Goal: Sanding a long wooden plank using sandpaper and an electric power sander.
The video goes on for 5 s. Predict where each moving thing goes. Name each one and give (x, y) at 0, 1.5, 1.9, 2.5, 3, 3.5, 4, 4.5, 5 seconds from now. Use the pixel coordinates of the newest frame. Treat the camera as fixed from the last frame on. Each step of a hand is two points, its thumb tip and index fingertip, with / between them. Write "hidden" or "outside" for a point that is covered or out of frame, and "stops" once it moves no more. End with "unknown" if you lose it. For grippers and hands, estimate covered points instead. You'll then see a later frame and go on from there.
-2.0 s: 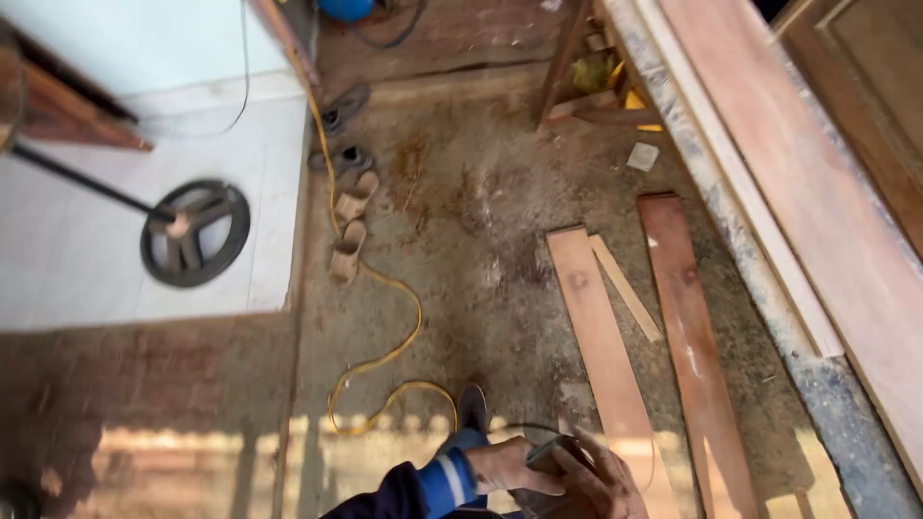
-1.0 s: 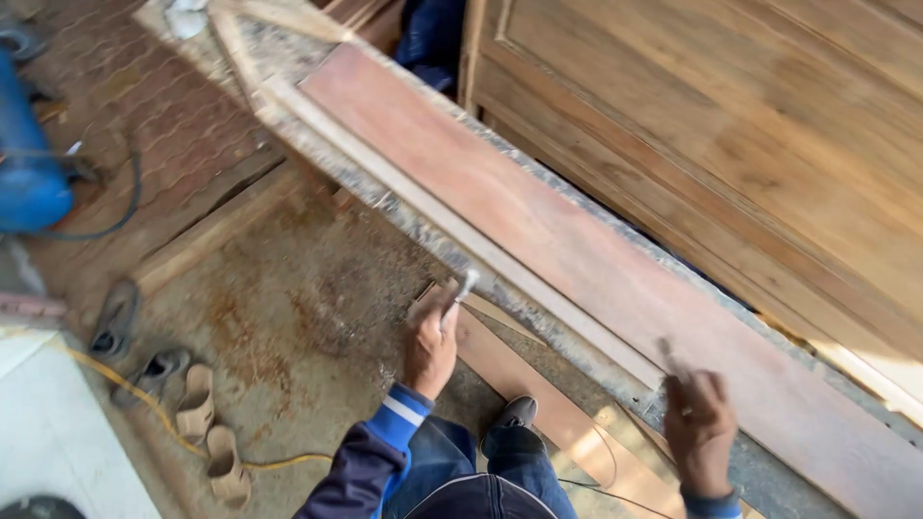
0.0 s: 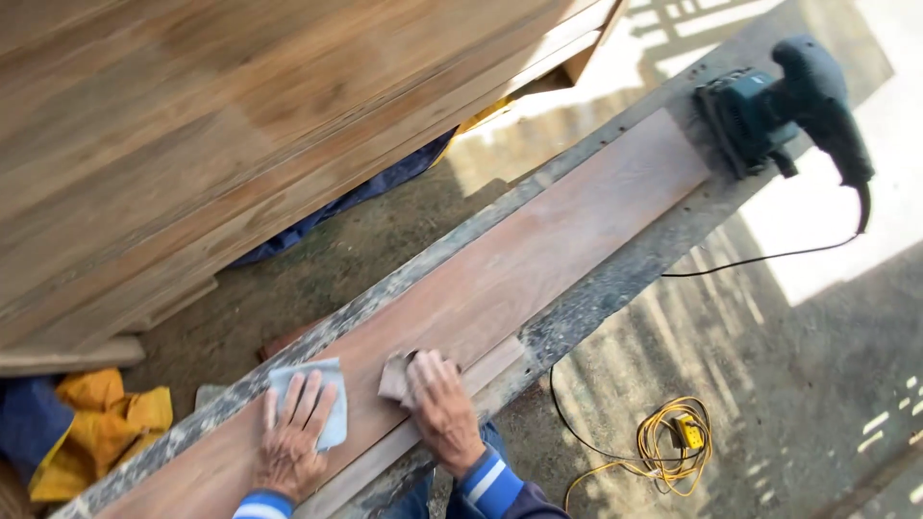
light blue sandpaper sheet: (310, 402) (409, 319) (416, 322) (411, 317) (419, 306) (416, 303) (422, 309) (425, 315) (424, 302)
folded brown sandpaper: (408, 378) (486, 223) (599, 123) (599, 205) (587, 237) (630, 193) (657, 146) (612, 122) (551, 185)
left hand: (319, 440)/(330, 388) (423, 348)/(432, 313) (422, 353)/(439, 310) (422, 346)/(438, 302) (424, 342)/(445, 297) (426, 342)/(444, 295) (423, 341)/(447, 297) (427, 345)/(448, 301) (431, 337)/(449, 291)
right hand: (455, 371)/(449, 337) (532, 211)/(524, 185) (584, 150)/(577, 137) (607, 206)/(623, 186) (592, 239)/(608, 218) (608, 214)/(627, 197) (631, 167)/(646, 152) (593, 151)/(594, 131) (551, 209)/(551, 186)

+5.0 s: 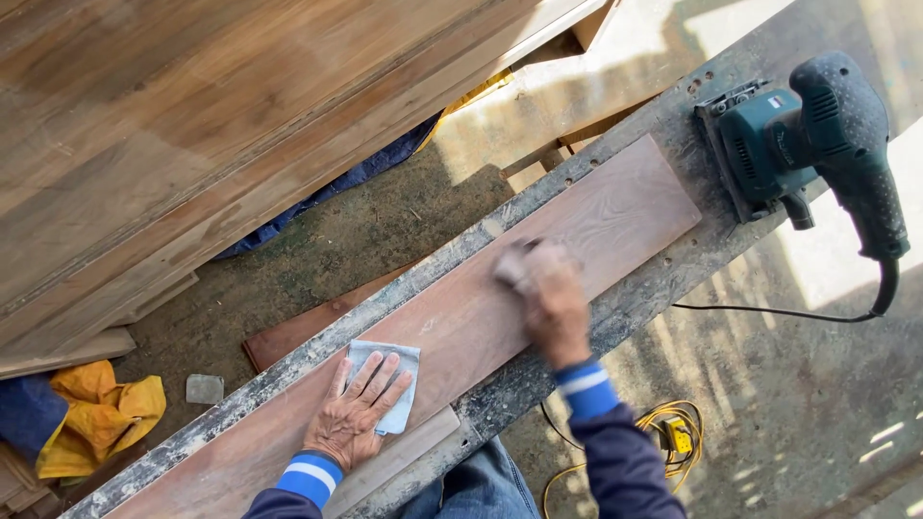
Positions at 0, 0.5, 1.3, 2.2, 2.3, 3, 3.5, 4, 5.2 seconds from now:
light blue sandpaper sheet: (382, 383) (401, 369) (489, 300) (630, 173) (634, 175) (599, 218) (419, 339) (427, 341) (662, 219)
folded brown sandpaper: (521, 265) (559, 275) (691, 285) (719, 292) (720, 293) (735, 244) (587, 206) (501, 254) (730, 306)
left hand: (389, 419)/(408, 373) (408, 407)/(430, 355) (497, 320)/(530, 283) (612, 226)/(643, 182) (605, 227)/(644, 179) (584, 250)/(618, 210) (426, 376)/(441, 337) (435, 374)/(450, 334) (646, 269)/(679, 229)
right hand: (520, 292)/(520, 266) (554, 295)/(569, 267) (697, 291)/(689, 278) (726, 304)/(720, 288) (727, 304)/(722, 287) (733, 259)/(737, 236) (576, 241)/(571, 223) (530, 259)/(515, 232) (747, 322)/(735, 312)

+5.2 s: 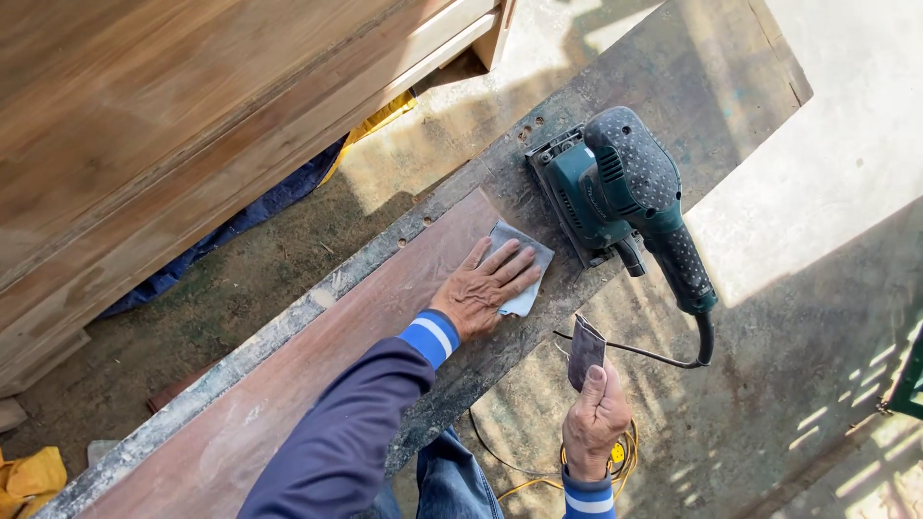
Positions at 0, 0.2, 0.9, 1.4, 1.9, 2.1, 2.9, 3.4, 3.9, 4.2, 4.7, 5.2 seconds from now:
light blue sandpaper sheet: (518, 267) (438, 348) (251, 480) outside (376, 340) (268, 434) (190, 499) stops
folded brown sandpaper: (586, 353) (579, 357) (355, 416) (266, 456) (476, 274) (481, 273) (290, 394) (314, 378) (296, 404) (463, 259) (411, 297) (306, 369)
left hand: (507, 319)/(534, 277) (417, 387)/(458, 348) (261, 518)/(272, 474) outside/(229, 511) (388, 381)/(373, 338) (331, 432)/(299, 391) (241, 506)/(202, 475) (245, 514)/(201, 477) stops
right hand: (598, 371)/(593, 358) (590, 366)/(588, 350) (365, 439)/(360, 411) (287, 457)/(277, 430) (472, 293)/(478, 271) (474, 296)/(478, 272) (317, 393)/(307, 364) (344, 370)/(342, 347) (331, 397)/(315, 375) (442, 291)/(444, 272) (405, 336)/(398, 315) (320, 405)/(304, 377)

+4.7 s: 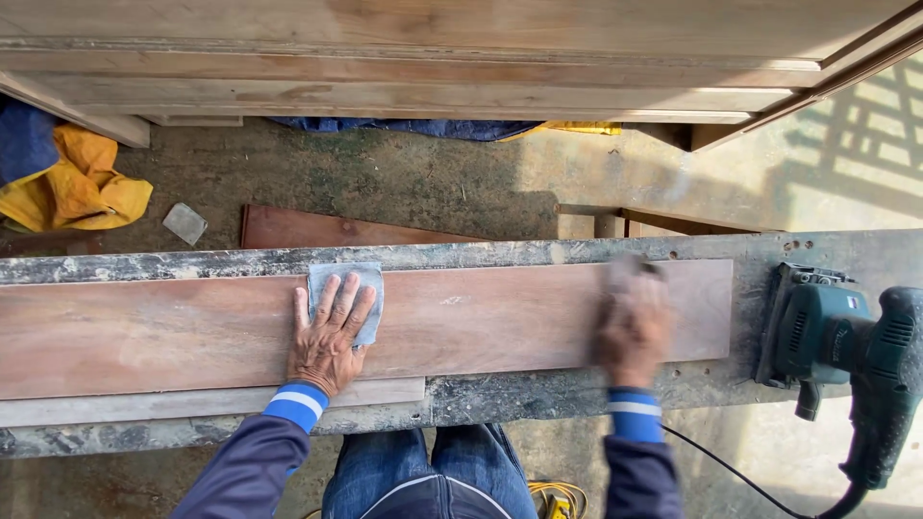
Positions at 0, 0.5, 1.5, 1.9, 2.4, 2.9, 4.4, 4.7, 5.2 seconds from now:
light blue sandpaper sheet: (346, 301) (344, 307) (345, 308) (335, 317) (334, 315) (306, 307) stops
folded brown sandpaper: (633, 277) (501, 269) (426, 312) (623, 301) (629, 353) (586, 314) (410, 286) (495, 298) (488, 295)
left hand: (372, 344)/(373, 291) (368, 346)/(371, 293) (371, 348)/(369, 298) (348, 363)/(362, 316) (348, 358)/(361, 311) (352, 334)/(343, 292) (349, 309)/(300, 277) stops
right hand: (597, 302)/(606, 282) (487, 305)/(498, 274) (453, 335)/(468, 307) (571, 321)/(584, 309) (576, 364)/(601, 344) (558, 346)/(573, 319) (442, 331)/(414, 291) (505, 336)/(475, 300) (498, 337)/(469, 298)

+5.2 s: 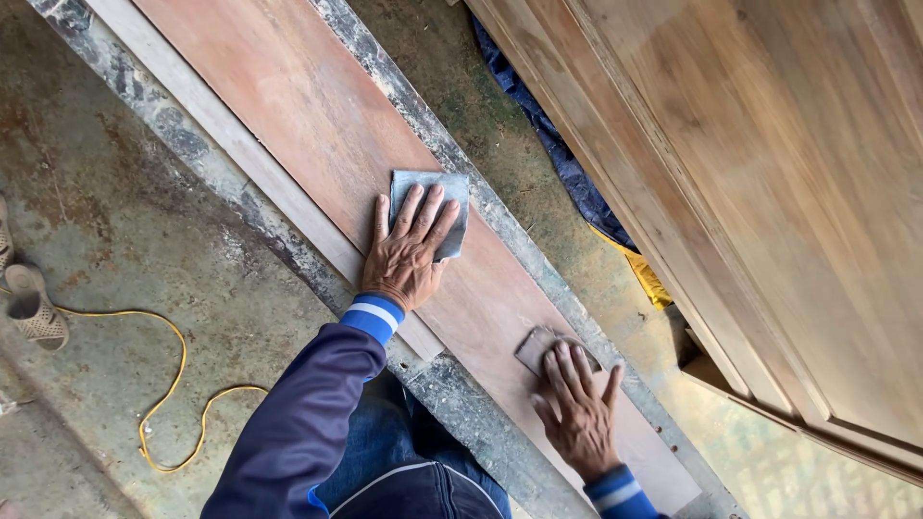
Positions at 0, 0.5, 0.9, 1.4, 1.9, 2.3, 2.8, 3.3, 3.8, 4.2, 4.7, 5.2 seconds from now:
light blue sandpaper sheet: (428, 213) (435, 217) (429, 216) (299, 95) (296, 90) (298, 84) (294, 83) (293, 86) (293, 90) (294, 86) stops
folded brown sandpaper: (554, 355) (548, 345) (623, 383) (446, 211) (358, 145) (560, 327) (537, 302) (412, 250) (335, 181) (472, 285) (488, 357) (527, 375)
left hand: (445, 259)/(453, 202) (451, 258)/(457, 203) (435, 257)/(441, 198) (292, 147)/(329, 105) (290, 143)/(327, 100) stops
right hand: (526, 387)/(540, 342) (521, 386)/(547, 345) (594, 393)/(616, 391) (399, 230)/(430, 206) (350, 177)/(390, 157) (523, 305)/(553, 310) (477, 284)/(509, 279) (369, 263)/(407, 246) (310, 211)/(359, 191) (433, 288)/(473, 291) (443, 331)/(484, 344) (486, 339)/(518, 342)

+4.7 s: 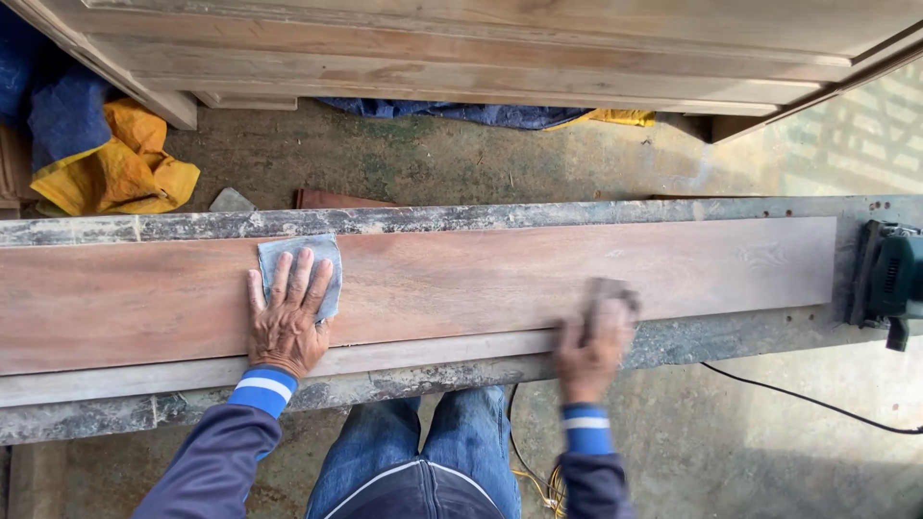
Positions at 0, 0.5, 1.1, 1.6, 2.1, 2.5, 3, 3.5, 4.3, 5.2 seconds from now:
light blue sandpaper sheet: (300, 277) (301, 278) (243, 279) (246, 277) (248, 275) (250, 269) (552, 266) (548, 248) (431, 305) (611, 338)
folded brown sandpaper: (610, 304) (649, 287) (575, 239) (397, 234) (309, 269) (660, 248) (719, 234) (645, 256) (709, 308) (610, 377)
left hand: (333, 315)/(330, 262) (331, 313)/(324, 261) (285, 315)/(268, 260) (283, 313)/(268, 258) (288, 315)/(275, 260) (302, 301)/(288, 258) (567, 303)/(574, 251) (579, 277)/(580, 234) (492, 317)/(470, 282) (607, 361)/(601, 338)
right hand: (561, 320)/(597, 299) (593, 294)/(617, 273) (526, 263)/(538, 236) (387, 275)/(408, 233) (316, 309)/(327, 259) (609, 256)/(642, 240) (684, 257)/(703, 232) (652, 286)/(670, 246) (693, 340)/(715, 306) (885, 344)/outside

